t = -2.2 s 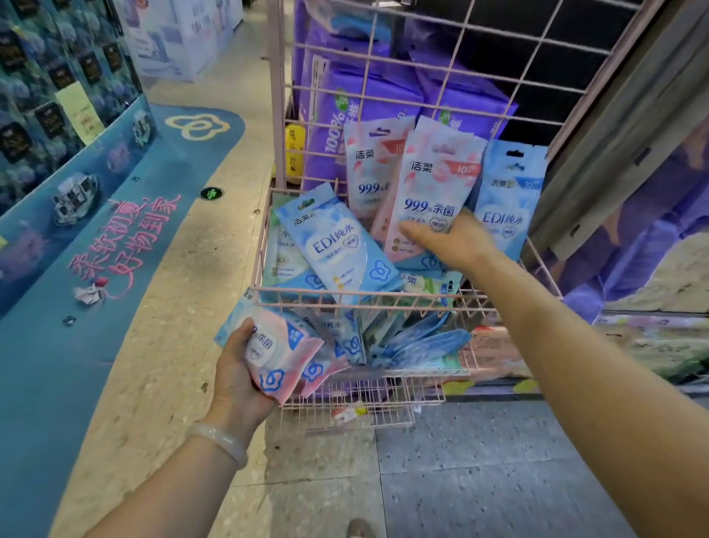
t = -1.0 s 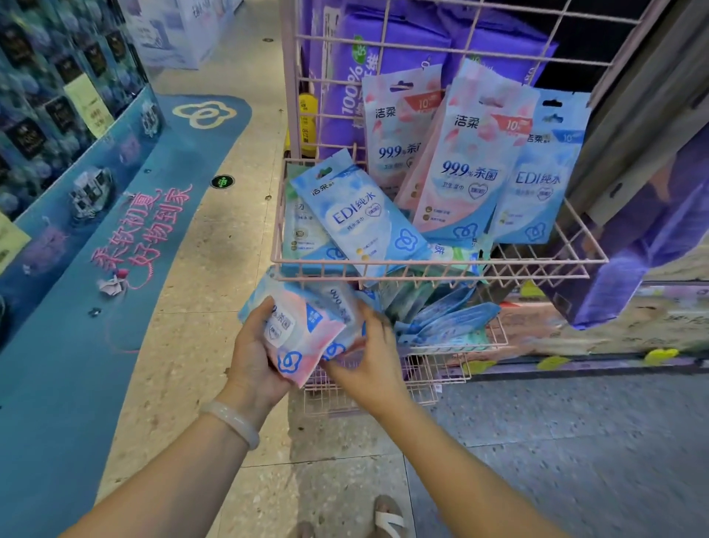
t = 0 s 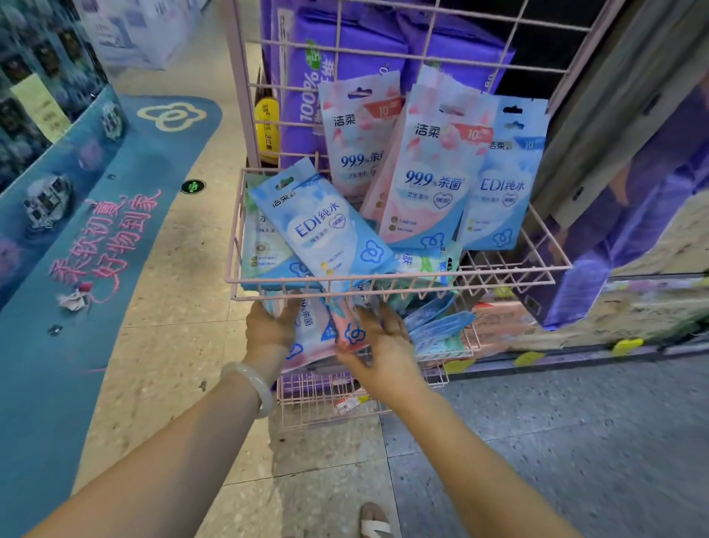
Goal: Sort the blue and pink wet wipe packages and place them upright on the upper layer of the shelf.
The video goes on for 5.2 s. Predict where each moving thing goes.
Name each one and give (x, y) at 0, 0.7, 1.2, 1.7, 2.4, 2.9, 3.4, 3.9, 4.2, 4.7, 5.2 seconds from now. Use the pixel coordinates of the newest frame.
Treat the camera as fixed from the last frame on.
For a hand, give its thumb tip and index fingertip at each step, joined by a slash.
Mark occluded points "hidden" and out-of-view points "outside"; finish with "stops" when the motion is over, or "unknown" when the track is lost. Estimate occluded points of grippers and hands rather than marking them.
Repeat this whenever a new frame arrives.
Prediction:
small pink and blue wipe pack: (307, 333) (293, 333) (287, 334) (299, 324) (288, 334) (281, 336) stops
bunch of tall pink wipe packs: (434, 172) (434, 172) (434, 172) (434, 172) (434, 172) (434, 171) (423, 164) (373, 159) (378, 161) stops
tall blue EDI wipe pack: (321, 225) (321, 225) (321, 225) (321, 225) (321, 225) (335, 225) (330, 219) (283, 110) (426, 135) (505, 205) (532, 220)
tall green wipe pack: (421, 266) (421, 266) (421, 266) (421, 266) (421, 266) (421, 266) (421, 266) (421, 266) (421, 266) (421, 266) (388, 249)
left hand: (297, 289)/(283, 293) (276, 295)/(264, 312) (274, 309)/(269, 316) (323, 316)/(292, 299) (280, 310)/(232, 309) (329, 200)/(295, 178) (316, 216)/(295, 211) (238, 91)/(227, 75) (377, 126)/(374, 100) (373, 186)/(328, 160) (392, 190)/(325, 151)
right hand: (338, 344)/(356, 299) (410, 262)/(422, 242) (459, 244)/(479, 220) (491, 232)/(508, 208) (465, 208)/(485, 180) (424, 197)/(444, 172) (398, 188)/(426, 157) (354, 194)/(388, 184) (428, 161)/(426, 148) (507, 218)/(542, 207) (402, 274)/(399, 227)

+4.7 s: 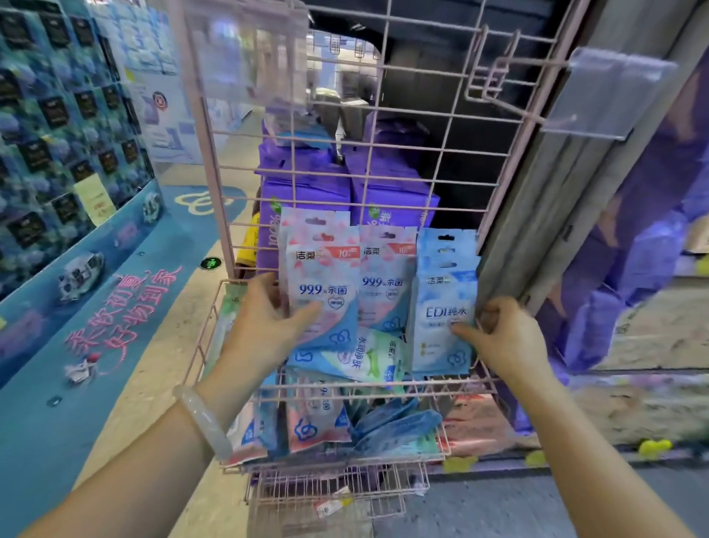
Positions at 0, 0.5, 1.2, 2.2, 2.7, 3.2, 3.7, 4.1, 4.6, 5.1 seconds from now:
bunch of tall pink wipe packs: (323, 291) (325, 287) (272, 288) (302, 282) (385, 318) stops
tall blue EDI wipe pack: (445, 316) (445, 336) stops
tall green wipe pack: (354, 357) (332, 357) (427, 306) (420, 319) (488, 307) (269, 314) (256, 335) (251, 334) (252, 329) (259, 313)
tall green wipe pack: (227, 322) (227, 322) (227, 322) (227, 322) (227, 322) (227, 322) (227, 322) (238, 298) (250, 269) (260, 252)
left hand: (320, 302)/(287, 278) (340, 304)/(291, 267) (299, 300)/(293, 273) (323, 303)/(320, 274) (400, 328)/(347, 283) (192, 267)/(208, 285) (231, 346)/(210, 327) (217, 355)/(213, 320) (232, 350)/(184, 300) (256, 326)/(222, 265)
right hand: (452, 326)/(485, 316) (350, 379)/(355, 331) (457, 328)/(434, 260) (471, 320)/(426, 275) (526, 315)/(484, 263) (301, 283)/(248, 266) (253, 330)/(258, 335) (236, 326)/(249, 318) (234, 324)/(259, 301) (260, 291)/(279, 273)

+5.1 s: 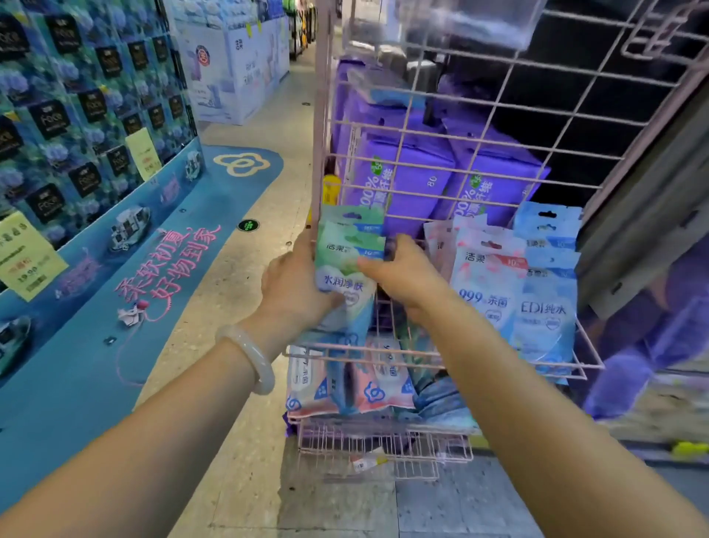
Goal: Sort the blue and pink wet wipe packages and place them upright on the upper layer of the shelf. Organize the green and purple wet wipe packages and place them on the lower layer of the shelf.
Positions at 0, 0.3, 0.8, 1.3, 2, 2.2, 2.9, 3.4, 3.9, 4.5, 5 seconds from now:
tall green wipe pack: (346, 283) (346, 304) stops
bunch of tall blue EDI wipe packs: (443, 399) (443, 399) (441, 398) (445, 405) (502, 475) (553, 448) (531, 409) (658, 269) (546, 304) (568, 308) (564, 320)
bunch of tall green wipe packs: hidden hidden hidden hidden (532, 416) (532, 416) (532, 416) (532, 416) (532, 416) (480, 415) (454, 414)
left hand: (345, 295)/(313, 231) (391, 333)/(391, 320) (387, 432)/(397, 374) (445, 430)/(438, 376) (516, 433)/(529, 470) (523, 413)/(520, 424) (547, 421)/(537, 391) (692, 276)/(653, 259) (594, 307)/(531, 300) (588, 320)/(545, 260) (423, 443)/(428, 434)
right hand: (353, 261)/(367, 245) (472, 359)/(448, 338) (446, 397)/(461, 378) (466, 412)/(455, 374) (553, 480)/(554, 455) (587, 498)/(557, 466) outside/(680, 417) (656, 312)/(661, 271) (546, 321)/(549, 285) (572, 340)/(577, 289) (475, 422)/(471, 406)

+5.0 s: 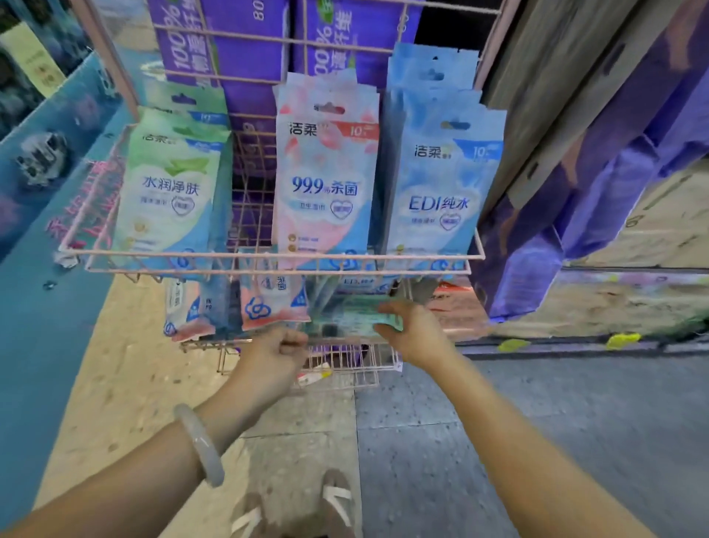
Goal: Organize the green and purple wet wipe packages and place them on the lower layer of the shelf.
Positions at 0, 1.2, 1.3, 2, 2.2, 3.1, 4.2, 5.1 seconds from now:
bunch of tall green wipe packs: (357, 317) (381, 311) (383, 317) (321, 367) (325, 356) (296, 360) (293, 361) (281, 349)
tall green wipe packs: hidden hidden hidden (346, 311) (346, 311) (346, 311) (370, 309) (365, 303)
left hand: (308, 348)/(314, 339) (363, 358)/(349, 277) (367, 361)/(356, 286) (340, 397)/(325, 351) (302, 356)/(311, 344) (306, 376)/(293, 340) (294, 365)/(284, 342) (284, 351)/(273, 333)
right hand: (375, 324)/(377, 308) (376, 331)/(383, 329) (383, 340)/(391, 337) (333, 361)/(339, 357) (352, 346)/(356, 353) (326, 340)/(328, 348) (364, 305)/(366, 298) (394, 289)/(401, 288)

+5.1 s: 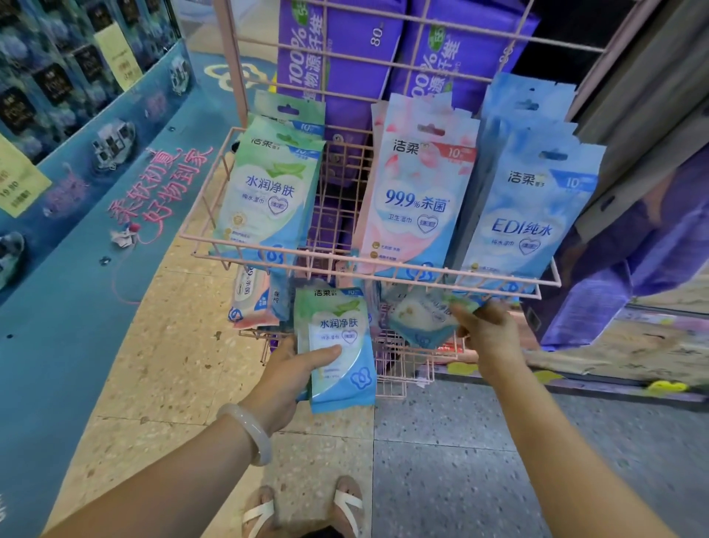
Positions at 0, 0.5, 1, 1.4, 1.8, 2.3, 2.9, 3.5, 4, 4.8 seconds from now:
bunch of tall green wipe packs: (336, 347) (331, 344) (323, 360) (271, 210) (278, 165) (287, 135) (277, 158) (258, 166) stops
tall green wipe packs: (427, 314) (390, 338) (346, 372) (272, 216) (254, 163) (256, 153) (261, 179) (248, 181) stops
left hand: (340, 349)/(328, 331) (328, 337)/(326, 327) (348, 398)/(337, 346) (280, 281)/(267, 169) (271, 180)/(262, 137) (277, 170)/(297, 111) (270, 180)/(274, 103) (263, 166)/(224, 81) (264, 328)/(249, 310) (331, 300)/(333, 305)
right hand: (449, 303)/(457, 304) (414, 317)/(409, 316) (348, 354)/(350, 337) (286, 269)/(296, 205) (259, 154)/(294, 147) (243, 127)/(283, 97) (237, 135)/(276, 100) (242, 110)/(295, 101) (374, 343)/(375, 339) (347, 303)/(357, 318)

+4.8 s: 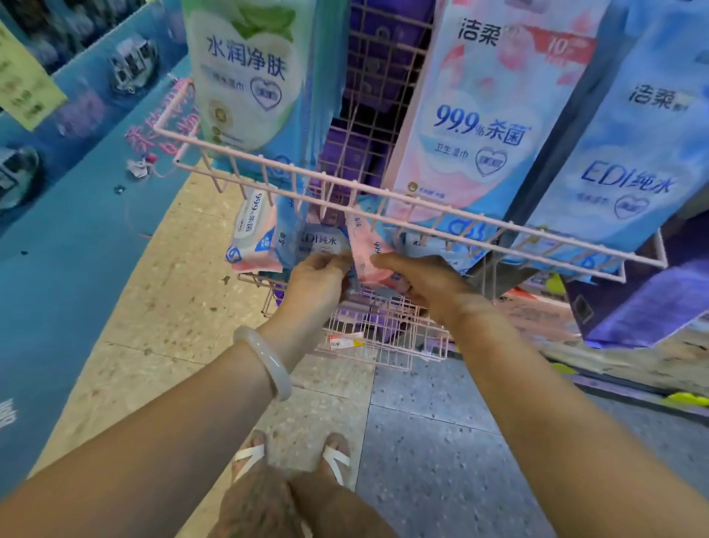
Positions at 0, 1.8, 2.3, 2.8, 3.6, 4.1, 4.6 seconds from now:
small pink and blue wipe pack: (257, 231) (262, 226) (224, 230) (303, 276) (457, 292) (439, 266) (427, 247)
small pink and blue wipe pack: (374, 253) (423, 291) stops
left hand: (346, 252)/(348, 259) (290, 227)/(223, 233) (251, 244)/(225, 246) (320, 322)/(262, 262) (450, 354)/(415, 272) (334, 284)/(310, 238) (309, 268)/(279, 238)

